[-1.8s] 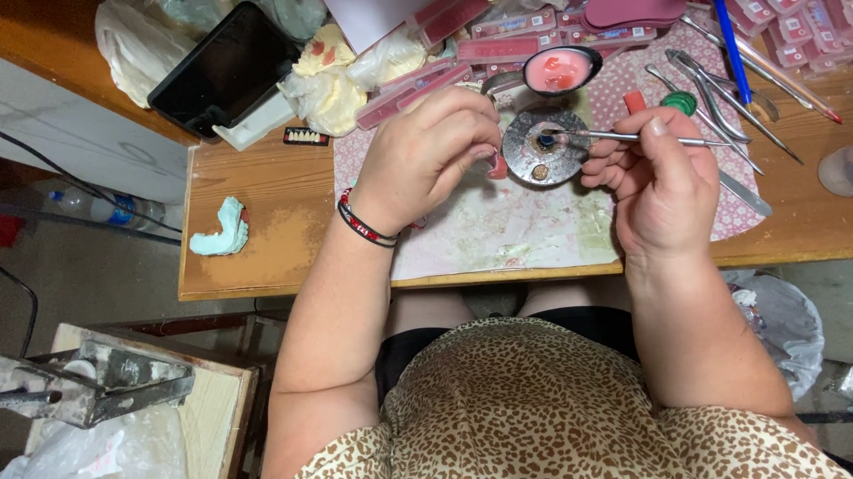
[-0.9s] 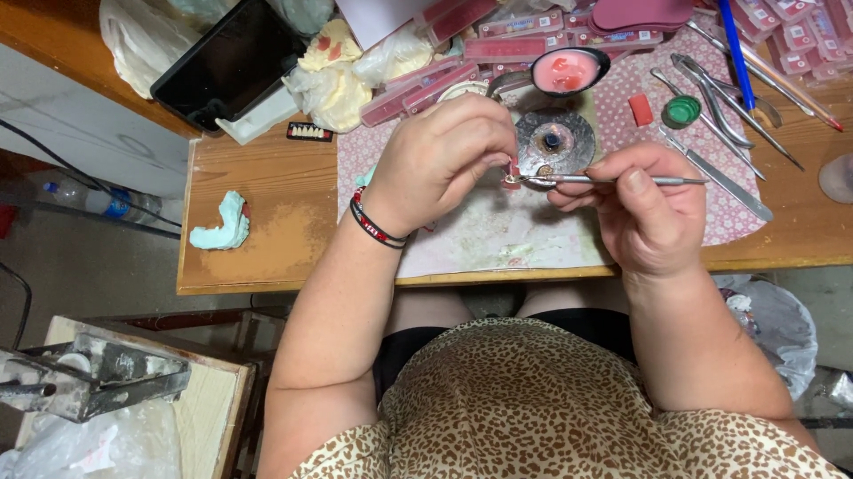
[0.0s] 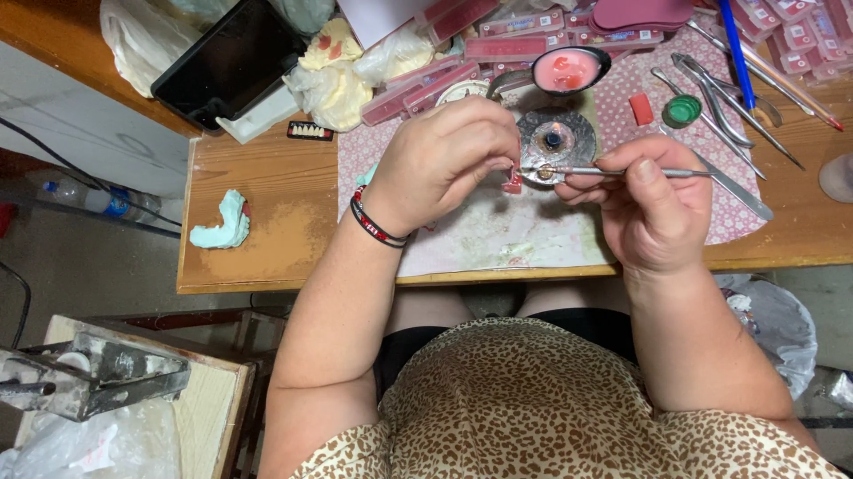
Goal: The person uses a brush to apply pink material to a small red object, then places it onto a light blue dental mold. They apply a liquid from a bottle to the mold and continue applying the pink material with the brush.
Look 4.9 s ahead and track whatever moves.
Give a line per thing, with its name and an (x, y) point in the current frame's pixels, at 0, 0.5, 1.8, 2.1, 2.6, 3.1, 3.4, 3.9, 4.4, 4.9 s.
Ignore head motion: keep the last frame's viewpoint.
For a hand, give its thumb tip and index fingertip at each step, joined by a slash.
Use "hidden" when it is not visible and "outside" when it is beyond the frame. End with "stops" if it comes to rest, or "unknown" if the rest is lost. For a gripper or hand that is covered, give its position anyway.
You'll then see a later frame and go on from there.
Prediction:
metal wax spatula: (613, 170) (614, 175) (644, 159) (673, 99) (690, 113) (605, 170) (601, 168) (631, 157) (678, 107) (654, 163)
red wax denture base: (512, 178) (511, 180) (506, 173) (498, 148) (488, 129) (497, 149) (499, 153) (498, 152) (487, 131) (470, 110)
left hand: (510, 158)/(514, 153) (510, 156)/(513, 152) (502, 147)/(509, 148) (485, 116)/(494, 121) (470, 98)/(480, 103) (485, 114)/(494, 120) (490, 114)/(496, 121) (488, 113)/(496, 120) (470, 95)/(478, 103) (444, 84)/(453, 85)
right hand: (631, 163)/(607, 162) (629, 166)/(607, 164) (640, 148)/(618, 147) (670, 88)/(654, 81) (690, 106)/(676, 94) (617, 163)/(593, 160) (618, 164)/(595, 158) (633, 149)/(612, 142) (672, 99)/(660, 89) (660, 172)/(659, 161)

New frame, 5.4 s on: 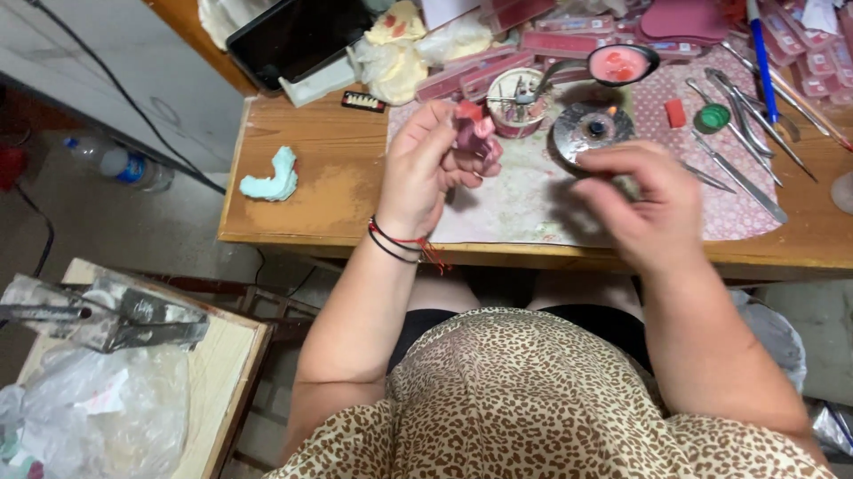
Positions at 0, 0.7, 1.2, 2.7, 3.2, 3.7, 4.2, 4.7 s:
red wax denture base: (476, 136) (434, 118) (462, 125) (436, 159) (471, 202) (525, 251) (535, 248) (533, 239)
light blue full-palate dental mold: (418, 145) (418, 145) (431, 164) (439, 164) (467, 191) (527, 232) (540, 233) (536, 225)
left hand: (456, 118)/(477, 118) (344, 138)/(352, 116) (445, 210)/(407, 134) (453, 190)/(417, 154) (454, 198)/(456, 161) (521, 247)/(520, 199) (533, 243)/(519, 207) (531, 228)/(521, 199)
right hand: (574, 182)/(584, 163) (448, 138)/(445, 116) (472, 154)/(477, 132) (458, 172)/(451, 137) (472, 205)/(483, 158) (531, 254)/(562, 213) (558, 257)/(577, 240) (551, 255)/(569, 244)

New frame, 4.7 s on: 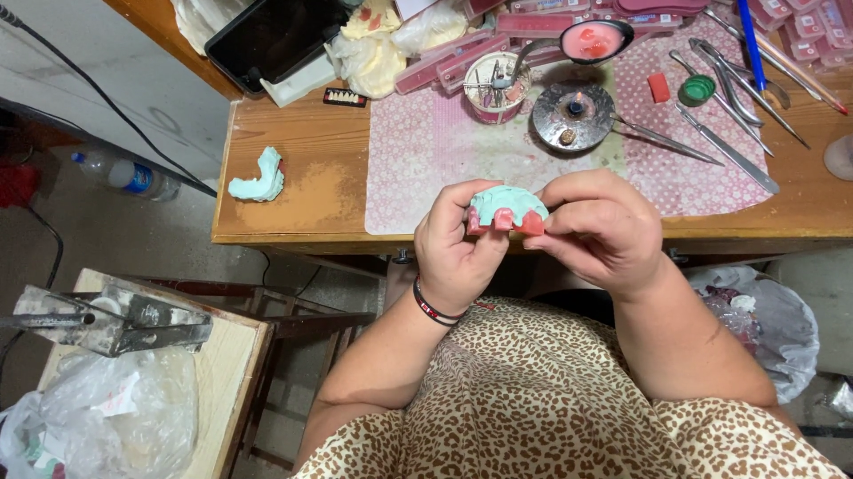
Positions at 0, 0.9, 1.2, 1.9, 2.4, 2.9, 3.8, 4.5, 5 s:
red wax denture base: (507, 221) (503, 212) (503, 211) (492, 199) (495, 198) (508, 208) (512, 223) (497, 218) (495, 217)
light blue full-palate dental mold: (507, 206) (501, 201) (499, 199) (482, 189) (479, 191) (482, 205) (486, 222) (477, 216) (478, 215)
left hand: (504, 210)/(493, 181) (499, 208)/(489, 184) (497, 206)/(487, 183) (475, 209)/(477, 172) (479, 194)/(478, 165) (485, 211)/(492, 174) (484, 228)/(495, 196) (479, 217)/(486, 197) (475, 217)/(483, 197)
right hand: (525, 236)/(541, 223) (520, 228)/(542, 216) (521, 227)/(541, 209) (626, 18)/(643, 19) (630, 13)/outside (524, 237)/(523, 188) (600, 112)/(670, 96) (615, 16)/(605, 12) (604, 23)/(610, 16)

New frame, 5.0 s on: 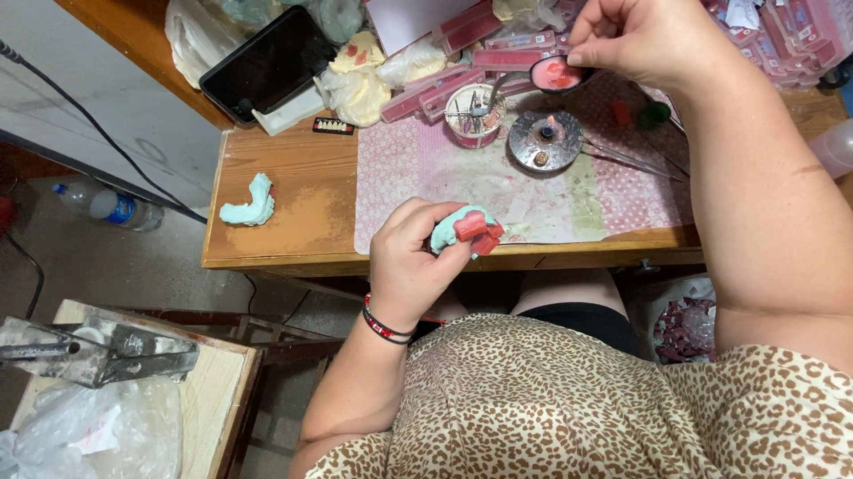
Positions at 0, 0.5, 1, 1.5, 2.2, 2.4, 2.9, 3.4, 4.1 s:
red wax denture base: (477, 232) (486, 230) (468, 209) (479, 193) (467, 187) (468, 187) (467, 187) (470, 190) (461, 187)
light blue full-palate dental mold: (461, 228) (472, 224) (451, 205) (463, 190) (451, 182) (452, 181) (451, 192) stops
translucent plastic bottle with nozzle: (833, 148) (833, 148) (833, 148) (768, 163) (535, 218) (520, 223) (523, 211) (524, 207) (534, 209)
left hand: (458, 232)/(465, 212) (471, 230)/(475, 207) (461, 213)/(463, 194) (442, 207)/(462, 166) (409, 208)/(438, 159) (414, 207)/(439, 158) (455, 205)/(449, 155) (468, 227)/(450, 158) (462, 235)/(437, 157)
right hand: (567, 58)/(572, 52) (581, 54)/(568, 38) (792, 144)/(841, 169) (722, 177)/(794, 145) (514, 256)/(544, 185) (502, 264)/(527, 194) (502, 248)/(531, 180) (504, 237)/(532, 177) (514, 233)/(543, 181)

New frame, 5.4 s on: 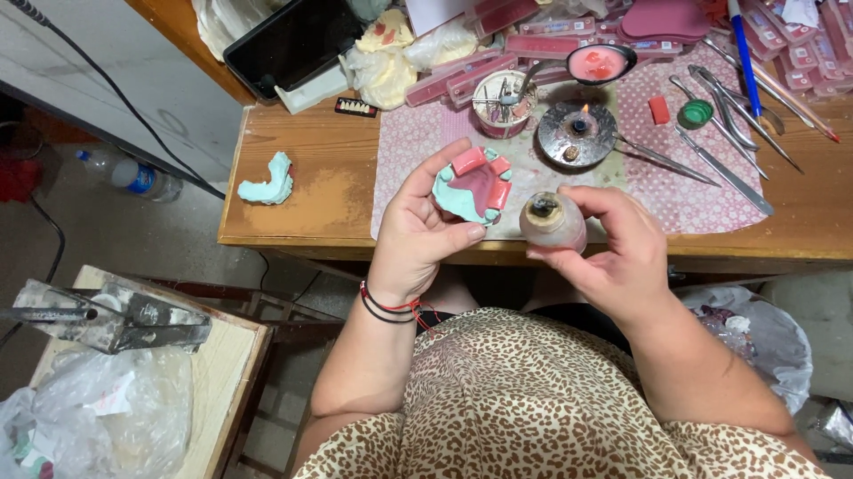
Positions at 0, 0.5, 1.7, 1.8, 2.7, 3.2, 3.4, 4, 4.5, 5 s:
red wax denture base: (480, 180) (484, 182) (270, 232) (245, 249) hidden hidden hidden hidden hidden (323, 209)
light blue full-palate dental mold: (471, 188) (474, 190) (279, 238) (252, 258) (292, 199) (312, 199) (299, 197) (300, 200) (313, 199) (306, 209)
left hand: (487, 234)/(464, 145) (482, 238)/(469, 157) (285, 255)/(260, 203) (213, 273)/(230, 225) (321, 213)/(328, 181) (334, 215)/(333, 173) (306, 219)/(324, 201) (317, 213)/(328, 206) (342, 225)/(322, 213) (336, 224)/(341, 183)
right hand: (533, 250)/(565, 196) (535, 242)/(573, 176) unknown

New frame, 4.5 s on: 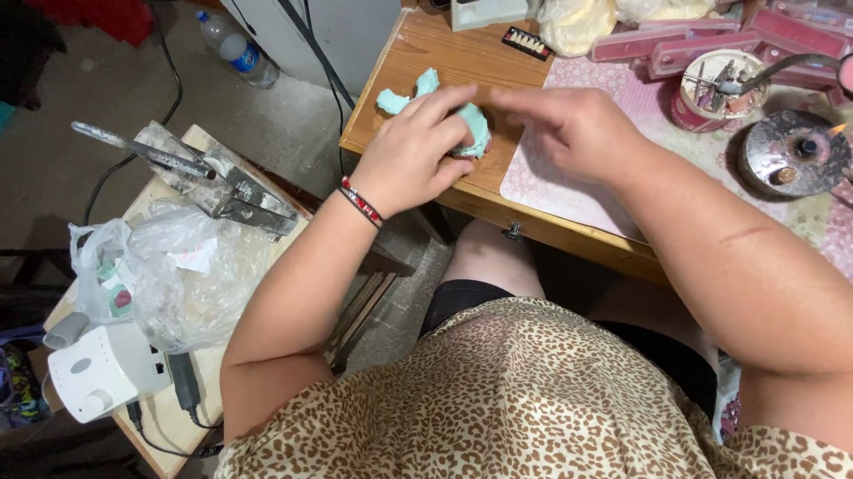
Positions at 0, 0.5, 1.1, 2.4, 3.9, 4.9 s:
red wax denture base: hidden (488, 149) (310, 312) hidden (239, 270) (239, 270)
light blue full-palate dental mold: (471, 132) (470, 142) (318, 309) hidden (247, 271) (247, 271)
light blue horseshoe-shaped dental mold: (409, 96) (409, 96) (409, 96) (409, 96) (471, 70) (475, 151)
left hand: (471, 168)/(458, 149) (473, 165)/(496, 124) (363, 276)/(371, 233) (158, 331)/(148, 283) (472, 85)/(465, 70) (486, 180)/(438, 95)
right hand: (547, 130)/(493, 96) (557, 96)/(522, 71) (383, 306)/(363, 231) (211, 298)/(205, 279) (539, 190)/(532, 164) (563, 208)/(552, 191)

